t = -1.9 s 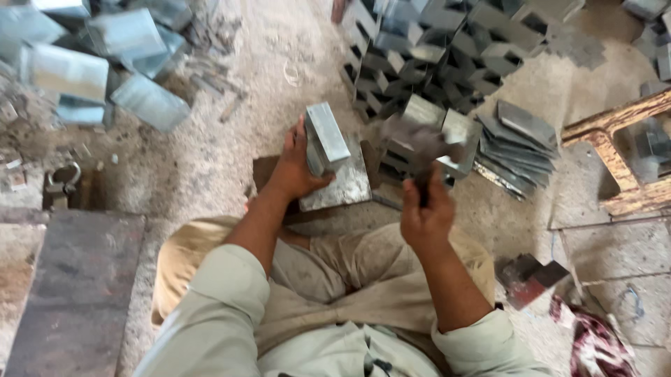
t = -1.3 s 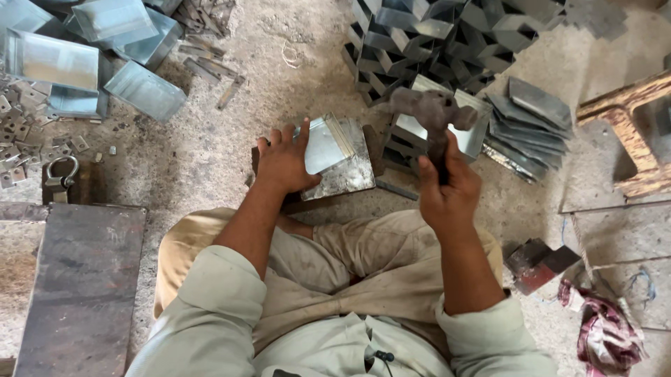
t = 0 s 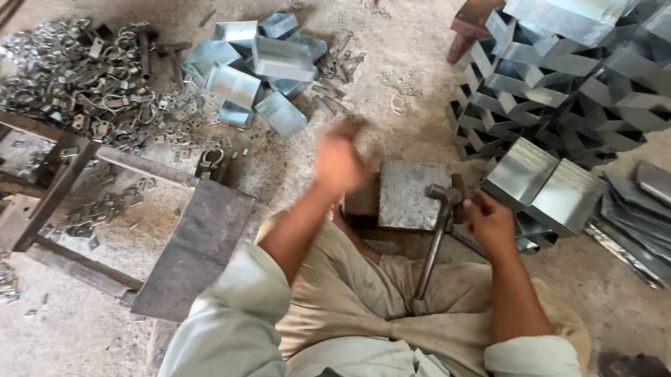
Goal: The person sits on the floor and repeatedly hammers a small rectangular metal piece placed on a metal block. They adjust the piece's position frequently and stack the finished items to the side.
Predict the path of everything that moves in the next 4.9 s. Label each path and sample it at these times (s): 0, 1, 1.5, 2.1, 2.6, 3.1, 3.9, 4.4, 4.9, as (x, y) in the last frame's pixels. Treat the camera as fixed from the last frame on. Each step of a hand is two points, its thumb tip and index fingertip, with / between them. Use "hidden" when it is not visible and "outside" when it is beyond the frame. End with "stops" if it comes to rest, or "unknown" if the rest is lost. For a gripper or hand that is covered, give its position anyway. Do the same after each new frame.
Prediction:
metal-handled hammer: (436, 232) (436, 232) (436, 232) (436, 232) (436, 232) (439, 226) (583, 182) (524, 171) (458, 140)
rectangular sheet-metal tray: (519, 173) (519, 173) (519, 173) (520, 157) (466, 155) (401, 186) (387, 172) (425, 172) (434, 173)
left hand: (376, 151)/(365, 125) (509, 327)/(491, 322) (485, 354)/(486, 347) (453, 253)/(451, 249) (384, 167)/(385, 170) (377, 171)/(388, 154) (393, 169)/(399, 165) (393, 173)/(397, 154) (408, 171)/(406, 161)
right hand: (465, 203)/(471, 193) (512, 156)/(525, 150) (592, 180)/(587, 181) (484, 195)/(491, 171) (478, 205)/(467, 189) (431, 229)/(455, 215) (539, 195)/(567, 180) (514, 191)/(534, 174) (453, 167)/(453, 154)

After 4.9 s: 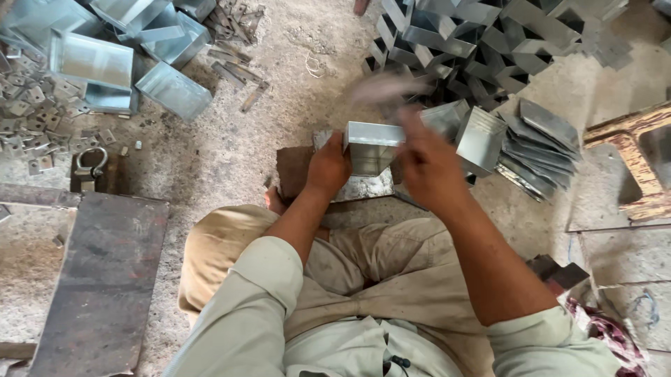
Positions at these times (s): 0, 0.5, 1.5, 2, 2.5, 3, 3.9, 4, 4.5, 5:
metal-handled hammer: (404, 120) (388, 129) (454, 160) (410, 182) (415, 177) (605, 195) (420, 198) (418, 199) (424, 197) (511, 160)
rectangular sheet-metal tray: (373, 148) (369, 147) (353, 160) (334, 157) (341, 152) (356, 134) (339, 158) (338, 168) (338, 157) (344, 155)
left hand: (347, 149)/(343, 139) (344, 145)/(341, 131) (344, 158)/(356, 148) (338, 154)/(330, 132) (351, 181)/(331, 119) (364, 174)/(326, 110) (353, 192)/(332, 134) (339, 195)/(346, 138) (321, 160)/(298, 158) (343, 151)/(350, 141)
right hand: (401, 149)/(400, 135) (390, 152)/(398, 120) (424, 168)/(438, 148) (400, 187)/(403, 172) (405, 183)/(412, 166) (634, 178)/(609, 173) (407, 189)/(407, 178) (406, 190)/(407, 177) (411, 187)/(412, 176) (480, 166)/(489, 160)

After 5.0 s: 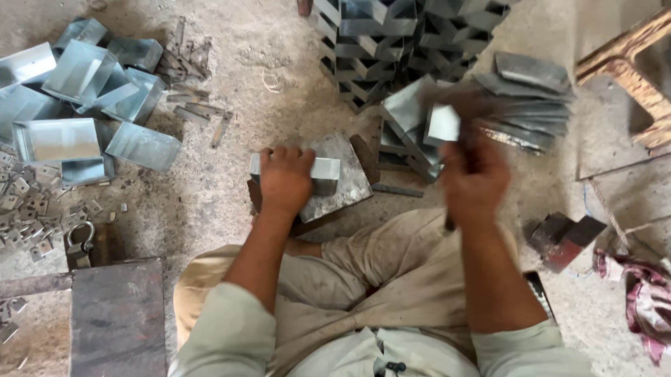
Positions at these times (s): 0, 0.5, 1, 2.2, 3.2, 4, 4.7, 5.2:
metal-handled hammer: (464, 141) (388, 171) (391, 167) (327, 147) (396, 169) (606, 178) (379, 176) (376, 184)
rectangular sheet-metal tray: (297, 173) (303, 169) (300, 168) (327, 154) (313, 164) (316, 145) (316, 141) (302, 138)
left hand: (305, 163)/(310, 151) (311, 166)/(316, 155) (309, 171)/(312, 152) (307, 156)/(302, 145) (330, 195)/(302, 142) (340, 178)/(282, 124) (338, 176)/(282, 121) (324, 173)/(275, 123)
right hand: (447, 147)/(456, 138) (381, 174)/(383, 150) (380, 174)/(388, 148) (341, 154)/(347, 122) (392, 177)/(398, 152) outside/(649, 187) (381, 183)/(383, 152) (374, 181)/(376, 159)

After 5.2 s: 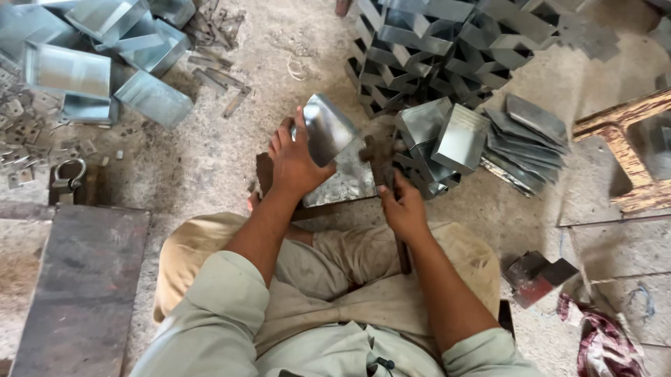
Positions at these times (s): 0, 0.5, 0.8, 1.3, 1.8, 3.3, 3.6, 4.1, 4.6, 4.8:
metal-handled hammer: (390, 188) (372, 210) (372, 210) (372, 210) (372, 210) (418, 152) (594, 185) (365, 126) (370, 125) (428, 145)
rectangular sheet-metal tray: (324, 131) (287, 142) (184, 82) stops
rectangular sheet-metal tray: (461, 138) (461, 138) (461, 138) (459, 138) (322, 161) (313, 160) (359, 153) (350, 153) (347, 149) (323, 153)
left hand: (334, 170)/(299, 112) (278, 174)/(282, 149) (260, 129)/(249, 146) (284, 148)/(278, 154) (311, 167)/(303, 158) (316, 162)/(325, 149) (326, 156)/(326, 140) (330, 150)/(325, 140) (324, 147)/(322, 138) (319, 163)/(330, 139)
right hand: (381, 188)/(386, 168) (378, 200)/(387, 181) (439, 162)/(453, 151) (452, 163)/(451, 154) (360, 205)/(363, 179) (406, 168)/(419, 146) (575, 160)/(619, 138) (370, 145)/(373, 107) (373, 146)/(378, 112) (416, 156)/(433, 130)

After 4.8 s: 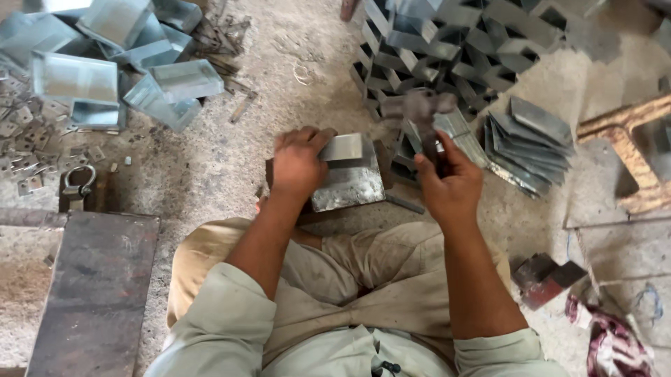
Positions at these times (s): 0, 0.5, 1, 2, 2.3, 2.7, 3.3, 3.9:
metal-handled hammer: (430, 141) (404, 189) (422, 169) (425, 180) (419, 187) (420, 192) (615, 209) (516, 147)
rectangular sheet-metal tray: (323, 150) (322, 171) (327, 168) (331, 170) (340, 173) (330, 177) (316, 160) (363, 160)
left hand: (319, 159)/(330, 135) (317, 153)/(315, 142) (325, 201)/(335, 139) (321, 204)/(321, 140) (310, 150)/(266, 114) (306, 168)/(287, 158) (333, 157)/(335, 152) (335, 163)/(337, 144)
right hand: (417, 153)/(434, 127) (396, 192)/(407, 178) (412, 180)/(427, 163) (414, 179)/(420, 165) (412, 180)/(411, 178) (412, 184)/(413, 183) (642, 204)/(634, 195) (495, 173)/(534, 149)

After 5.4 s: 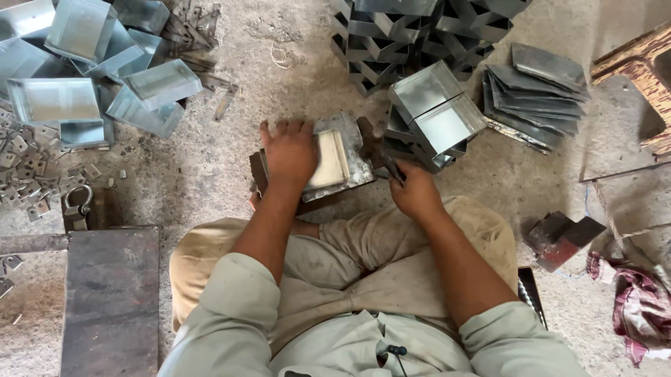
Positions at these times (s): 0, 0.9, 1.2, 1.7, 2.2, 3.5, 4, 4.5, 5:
metal-handled hammer: (393, 170) (424, 152) (399, 166) (385, 176) (384, 183) (403, 160) (573, 174) (439, 137) (429, 99)
rectangular sheet-metal tray: (311, 160) (298, 170) (300, 168) (299, 146) hidden (90, 30) stops
rectangular sheet-metal tray: (449, 125) (449, 125) (449, 125) (449, 125) (450, 124) (270, 146) (302, 140) (307, 139) (338, 148)
left hand: (316, 144)/(313, 124) (303, 165)/(279, 138) (309, 185)/(281, 126) (303, 181)/(298, 136) (268, 133)/(255, 111) (292, 144)/(295, 126) (317, 144)/(319, 133) (310, 145)/(315, 126) (318, 146)/(313, 130)
right hand: (391, 179)/(392, 161) (391, 166)/(399, 143) (390, 175)/(397, 150) (376, 185)/(385, 177) (436, 146)/(444, 137) (389, 164)/(399, 140) (553, 151)/(585, 138) (426, 154)/(451, 121) (408, 117)/(411, 113)

